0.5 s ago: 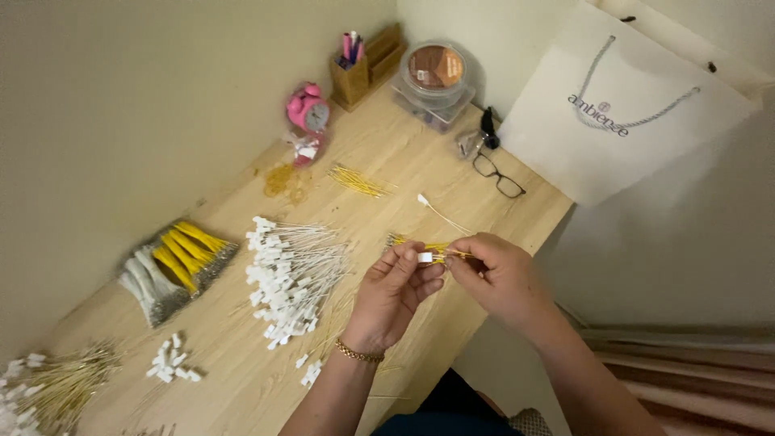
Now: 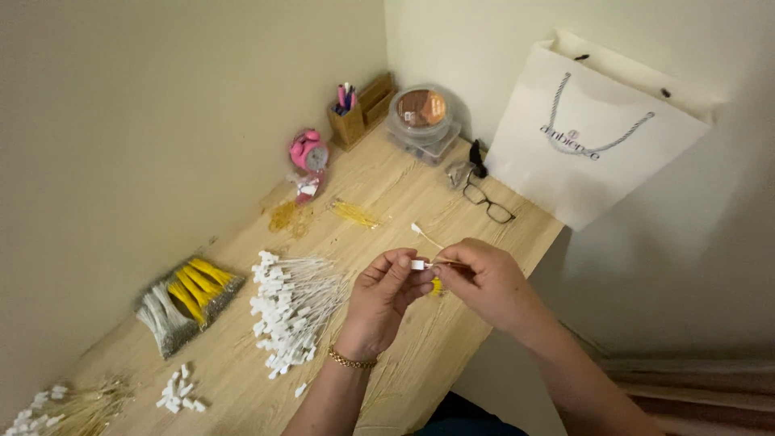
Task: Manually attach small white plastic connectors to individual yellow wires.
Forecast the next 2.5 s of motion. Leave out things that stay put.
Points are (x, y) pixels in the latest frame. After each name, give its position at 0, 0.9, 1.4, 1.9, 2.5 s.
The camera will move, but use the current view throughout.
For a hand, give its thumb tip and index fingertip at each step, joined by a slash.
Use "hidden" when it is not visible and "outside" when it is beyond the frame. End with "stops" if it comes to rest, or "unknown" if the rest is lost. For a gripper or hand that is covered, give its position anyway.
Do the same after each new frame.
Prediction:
small white plastic connector: (418, 265) (457, 267) (471, 274) (394, 295) hidden
single yellow wire: (446, 262) (484, 270) (495, 279) (552, 261) hidden
left hand: (404, 257)/(413, 253) (447, 257)/(452, 257) (462, 267)/(465, 265) (387, 294)/(395, 287) (291, 388)/(288, 385)
right hand: (441, 267)/(439, 265) (478, 272)/(479, 280) (489, 277)/(488, 287) (551, 270)/(550, 243) (465, 278)/(462, 269)

